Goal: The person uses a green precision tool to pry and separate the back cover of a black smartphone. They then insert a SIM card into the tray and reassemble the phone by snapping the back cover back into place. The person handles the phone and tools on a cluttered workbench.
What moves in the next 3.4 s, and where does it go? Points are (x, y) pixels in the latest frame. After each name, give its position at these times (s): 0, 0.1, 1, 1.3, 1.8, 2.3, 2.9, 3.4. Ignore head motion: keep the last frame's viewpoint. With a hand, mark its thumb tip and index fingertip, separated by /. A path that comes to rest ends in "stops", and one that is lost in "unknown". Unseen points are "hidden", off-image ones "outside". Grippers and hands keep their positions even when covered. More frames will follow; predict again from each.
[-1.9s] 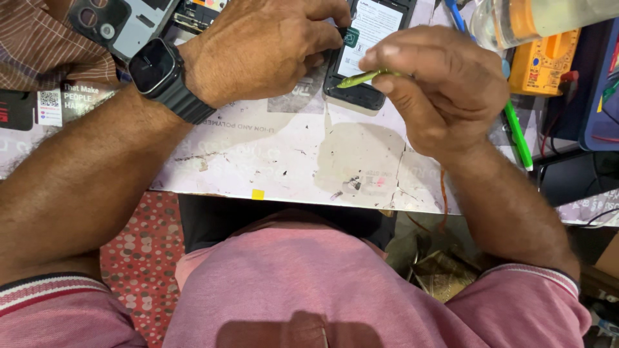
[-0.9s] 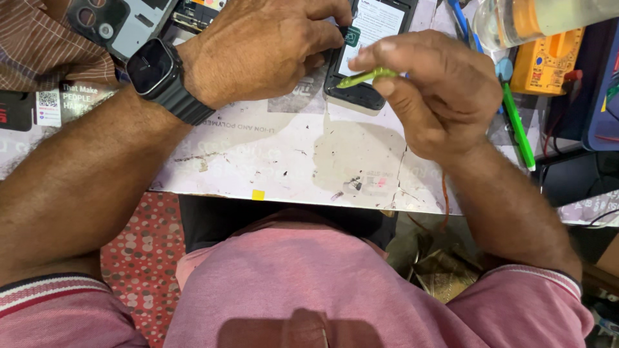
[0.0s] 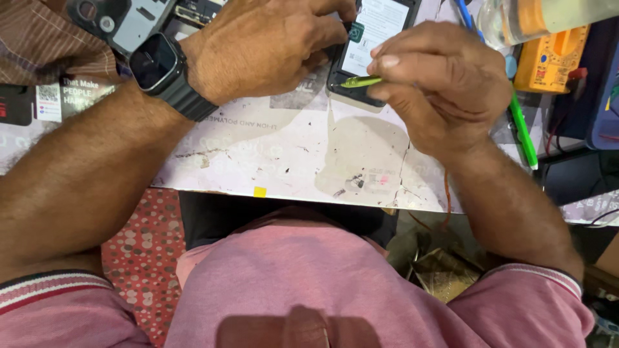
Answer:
green precision screwdriver: (373, 80) (374, 72) (404, 50) (413, 36) (395, 27) (391, 10) (395, 23) (490, 55)
left hand: (324, 63)/(326, 49) (324, 61)/(328, 49) (325, 76)/(357, 40) (332, 76)/(362, 43) (326, 55)/(355, 38) (327, 55)/(345, 32) (246, 37)/outside (236, 48)/(240, 34)
right hand: (369, 84)/(386, 66) (373, 78)/(385, 53) (423, 45)/(445, 6) (431, 21)/outside outside outside outside (510, 38)/(521, 20)

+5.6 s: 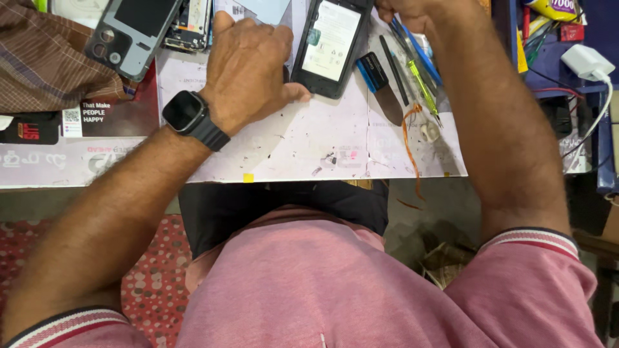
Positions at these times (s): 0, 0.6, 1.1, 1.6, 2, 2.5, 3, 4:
black smartphone: (334, 31) (347, 43) (350, 17) (348, 14) (350, 30) (346, 33) (339, 22) (334, 48)
left hand: (308, 97)/(281, 60) (319, 38)/(329, 44) (328, 47)/(332, 40) (323, 46)/(327, 34) (317, 27)/(316, 18) (324, 27)/(317, 22) (309, 20)/(305, 1) (305, 53)/(301, 22)
right hand: outside/(370, 7) outside (362, 35)/(353, 11) (364, 40)/(337, 29) (369, 57)/(339, 57) (367, 55)/(332, 63) (383, 47)/(314, 59) (338, 112)/(311, 58)

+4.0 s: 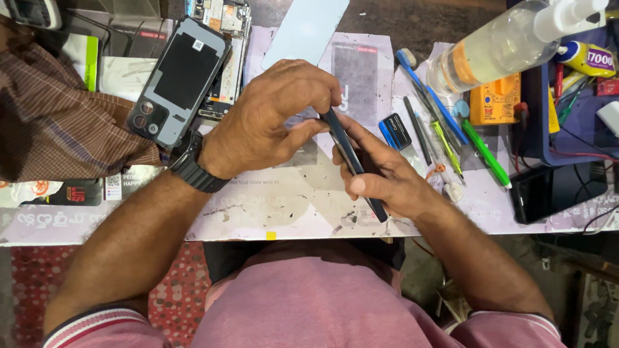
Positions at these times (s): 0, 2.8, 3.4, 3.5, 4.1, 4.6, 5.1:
black smartphone: (348, 155) (301, 98) (303, 87) (308, 88) (354, 92) (318, 79) (327, 73)
SIM ejector pin with orange ribbon: (437, 170) (437, 170) (427, 173) (430, 177) (472, 218) (534, 207) (373, 176)
left hand: (327, 129)/(322, 113) (310, 65)/(324, 89) (322, 68)/(338, 83) (327, 66)/(342, 82) (365, 92)/(379, 94) (321, 73)/(348, 72) (336, 74)/(353, 46)
right hand: (354, 186)/(336, 119) (425, 226)/(432, 225) (451, 126)/(437, 117) (451, 135)/(434, 130) (487, 166)/(482, 162) (497, 127)/(507, 116) (464, 135)/(471, 128)

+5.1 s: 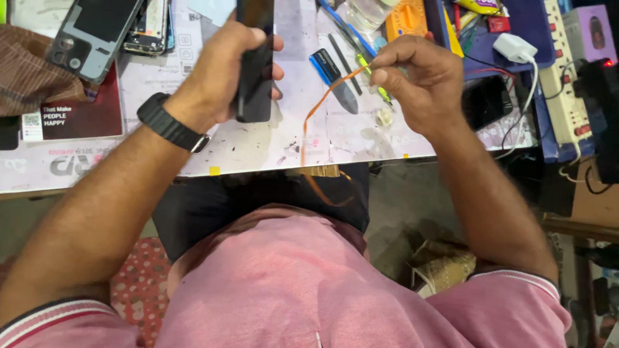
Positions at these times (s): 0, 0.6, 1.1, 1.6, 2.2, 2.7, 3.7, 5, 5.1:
black smartphone: (255, 52) (293, 74) (285, 77) (284, 79) (274, 77) (257, 51) (281, 75) (292, 100) (290, 98)
SIM ejector pin with orange ribbon: (307, 126) (311, 131) (313, 119) (321, 112) (310, 116) (317, 123) (309, 121) (308, 106) (307, 108)
left hand: (257, 34)/(271, 15) (300, 98)/(280, 0) (295, 94)/(287, 15) (302, 106)/outside (289, 99)/(283, 14) (243, 17)/(297, 48) (305, 100)/outside (302, 118)/(296, 32) (304, 117)/(298, 25)
right hand: (376, 75)/(381, 68) (336, 72)/(326, 69) (334, 62)/(324, 57) (343, 53)/(331, 46) (347, 56)/(355, 38) (362, 68)/(354, 44) (334, 65)/(342, 59) (334, 51)/(329, 45) (333, 54)/(328, 50)

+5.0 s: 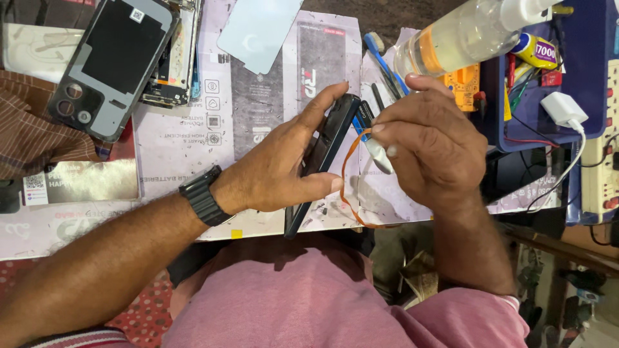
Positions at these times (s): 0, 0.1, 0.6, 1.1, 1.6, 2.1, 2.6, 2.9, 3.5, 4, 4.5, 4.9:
black smartphone: (323, 162) (322, 163) (327, 160) (329, 157) (330, 154) (335, 154) (329, 158) (331, 156) (322, 146) (319, 141) (330, 151) (338, 154)
SIM ejector pin with orange ribbon: (342, 184) (341, 185) (350, 192) (343, 183) (342, 182) (346, 200) (336, 210) (337, 214) (331, 206) (396, 225) (400, 286) (400, 286)
left hand: (332, 185)/(340, 82) (334, 186)/(345, 78) (332, 197)/(348, 80) (338, 196)/(346, 73) (341, 195)/(344, 74) (346, 186)/(340, 70) (350, 185)/(335, 73) (350, 183)/(334, 74) (343, 166)/(328, 62) (338, 165)/(319, 38) (338, 175)/(359, 107) (279, 131)/(304, 67)
right hand: (384, 129)/(382, 129) (382, 131)/(378, 134) (385, 146)/(393, 151) (377, 149)/(384, 153) (376, 147)/(382, 150) (375, 161)/(368, 156) (373, 153)/(366, 148) (372, 147)/(366, 145) (417, 156)/(415, 157) (384, 164)/(404, 126) (346, 160)/(326, 128) (362, 157)/(333, 131)

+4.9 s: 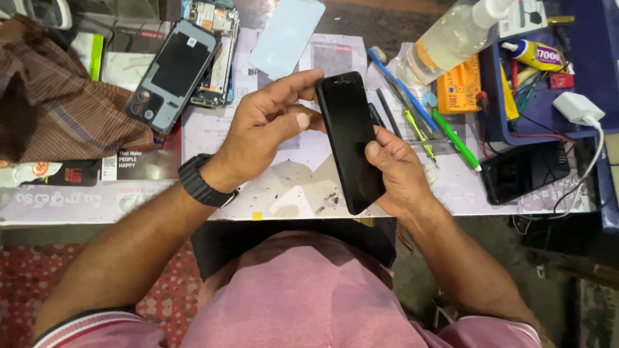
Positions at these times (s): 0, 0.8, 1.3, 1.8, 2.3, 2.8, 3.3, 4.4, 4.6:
black smartphone: (351, 142) (344, 138) (341, 136) stops
left hand: (304, 120)/(321, 76) (310, 109)/(318, 79) (303, 106)/(313, 85) (304, 102)/(290, 72) (303, 90)/(289, 71) (310, 89)/(307, 99) (302, 91)/(302, 101) (295, 89)/(296, 101) (297, 90)/(297, 101)
right hand: (372, 145)/(349, 131) (359, 141)/(344, 127) (355, 148)/(351, 132) (352, 147)/(348, 130) (356, 140)/(349, 125) (355, 140)/(350, 126) (351, 132)/(344, 118) (354, 137)/(348, 125) (354, 137)/(347, 125)

